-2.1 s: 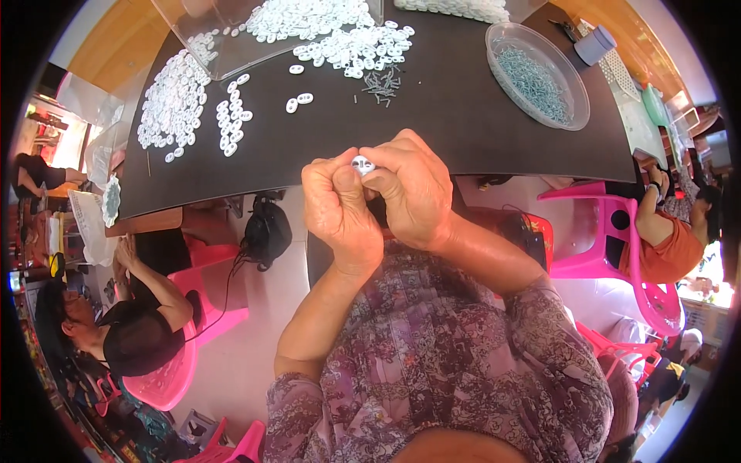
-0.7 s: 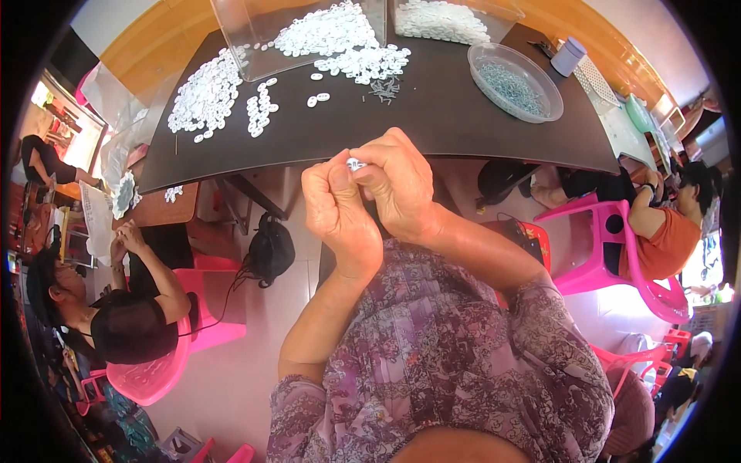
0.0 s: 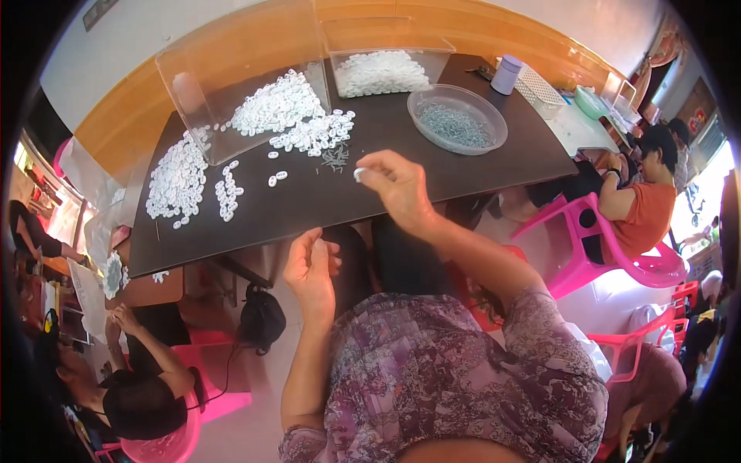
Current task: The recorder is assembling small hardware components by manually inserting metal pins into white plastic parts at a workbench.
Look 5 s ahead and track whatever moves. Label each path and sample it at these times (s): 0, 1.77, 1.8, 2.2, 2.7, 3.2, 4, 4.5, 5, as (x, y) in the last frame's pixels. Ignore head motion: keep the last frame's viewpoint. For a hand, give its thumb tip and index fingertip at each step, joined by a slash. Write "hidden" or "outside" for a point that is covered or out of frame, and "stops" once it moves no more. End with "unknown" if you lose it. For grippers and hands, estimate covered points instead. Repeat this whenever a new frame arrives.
small metal pin: hidden hidden hidden hidden hidden (370, 167) (353, 173) (342, 177) (304, 185)
left hand: (319, 240)/(320, 230) (289, 211)/(294, 207) (289, 210)/(293, 206) (298, 174)/(300, 162) (291, 178)/(304, 165) (292, 178)/(299, 163) (292, 178)/(293, 167) (292, 183)/(293, 173) (292, 184)/(290, 179)
right hand: (361, 175)/(359, 166) (318, 174)/(318, 172) (319, 174)/(318, 171) (348, 160)/(345, 156) (370, 160)/(367, 154) (376, 168)/(375, 160) unknown

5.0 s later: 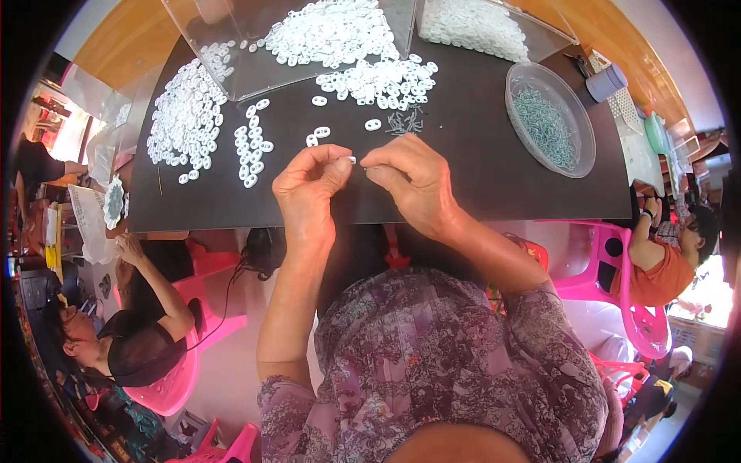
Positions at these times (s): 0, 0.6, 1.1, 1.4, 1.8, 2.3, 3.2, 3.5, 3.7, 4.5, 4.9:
white oval plastic part: (351, 160) (351, 170) (350, 172) (350, 176) (353, 181) (345, 176) (339, 176) (341, 170) (335, 176) stops
small metal pin: (362, 167) (357, 173) (359, 175) (359, 179) (360, 182) (353, 179) (346, 177) (351, 171) (344, 176) stops
left hand: (345, 159)/(342, 151) (352, 173)/(353, 164) (350, 172)/(352, 171) (351, 177)/(352, 174) (356, 183)/(354, 182) (346, 180)/(348, 176) (339, 177)/(341, 174) (338, 175)/(339, 170) (334, 177)/(335, 172) stops
right hand: (374, 173)/(371, 164) (363, 175)/(361, 169) (373, 173)/(369, 159) (367, 180)/(366, 165) (366, 181)/(361, 170) (361, 179)/(358, 167) (361, 173)/(360, 172) (347, 296)/(339, 292) outside (384, 127)/(381, 119) (373, 133)/(370, 130)

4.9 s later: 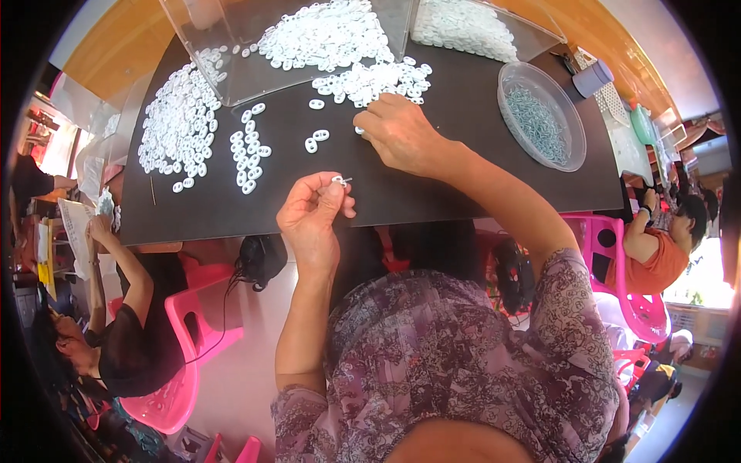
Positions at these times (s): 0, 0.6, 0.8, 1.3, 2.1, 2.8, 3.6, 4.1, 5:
white oval plastic part: (338, 181) (343, 178) (348, 181) (345, 182) (352, 189) (352, 192) (367, 197) (363, 199) (370, 201)
white oval plastic part: (359, 130) (361, 177) (366, 174) (370, 175) (369, 179) (364, 184) (364, 189) (363, 190) (371, 193)
small metal pin: (347, 179) (351, 178) (357, 180) (353, 182) (361, 187) (359, 191) hidden hidden hidden
left hand: (336, 182)/(336, 176) (341, 179)/(341, 174) (346, 181)/(347, 177) (343, 183)/(341, 176) (353, 190)/(353, 184) (355, 193)/(355, 188) (359, 194)/(360, 177) (354, 189)/(354, 180) (358, 196)/(360, 184)
right hand: (371, 135)/(368, 132) (368, 175)/(364, 169) (370, 174)/(365, 167) (375, 174)/(369, 167) (374, 176)/(369, 169) (372, 182)/(366, 176) (376, 188)/(369, 181) (374, 201)/(371, 185) (377, 205)/(374, 185)

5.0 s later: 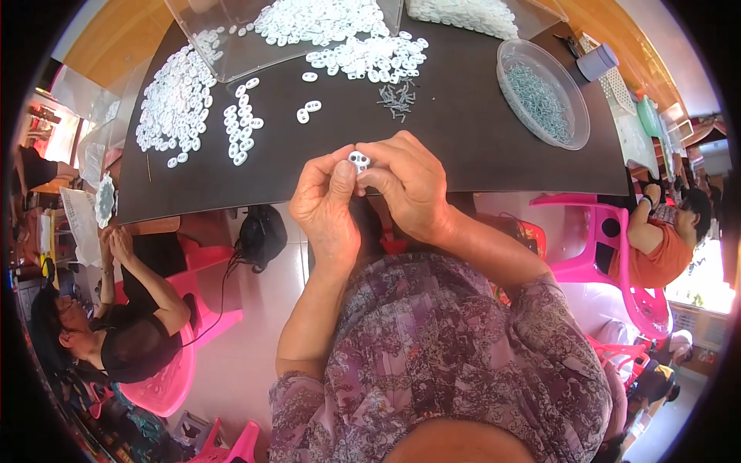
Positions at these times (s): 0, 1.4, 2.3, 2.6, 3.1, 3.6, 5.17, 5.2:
white oval plastic part: (360, 168) (354, 177) (468, 40) hidden hidden hidden hidden hidden
white oval plastic part: (359, 159) (349, 172) (472, 36) hidden hidden hidden hidden hidden
white oval plastic part: (313, 105) (313, 105) (317, 104) (325, 96) (342, 97) (340, 94) hidden hidden
white oval plastic part: (309, 76) (309, 76) (309, 76) (309, 76) (317, 71) hidden (285, 85) (288, 87)
left hand: (347, 162)/(350, 151) (335, 179)/(337, 168) (315, 114)/(305, 107) (316, 98)/(311, 90) (330, 99)/(326, 76) (329, 106)/(333, 76) (320, 117)/(323, 88) (321, 115)/(327, 87)
right hand: (367, 173)/(364, 152) (350, 180)/(353, 160) (475, 40)/(475, 29) outside outside outside (405, 107)/(399, 102) (405, 107)/(398, 103)

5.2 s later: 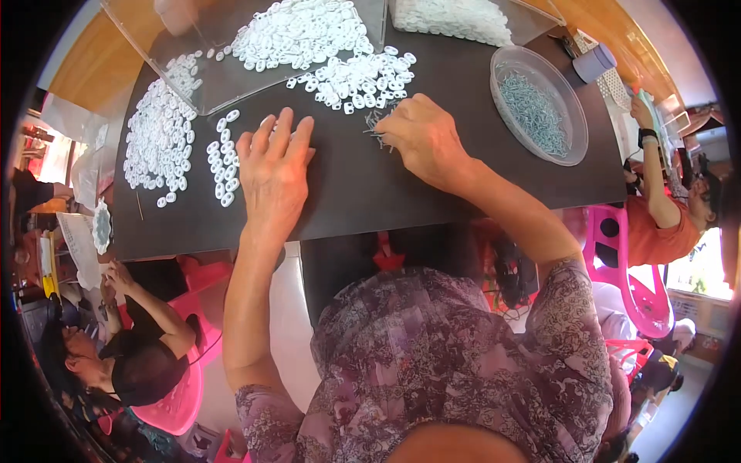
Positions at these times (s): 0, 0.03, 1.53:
left hand: (305, 151)/(305, 121) (305, 149)/(309, 119) (323, 170)/(337, 141)
right hand: (393, 134)/(386, 130) (393, 135)/(386, 131) (404, 145)/(399, 137)

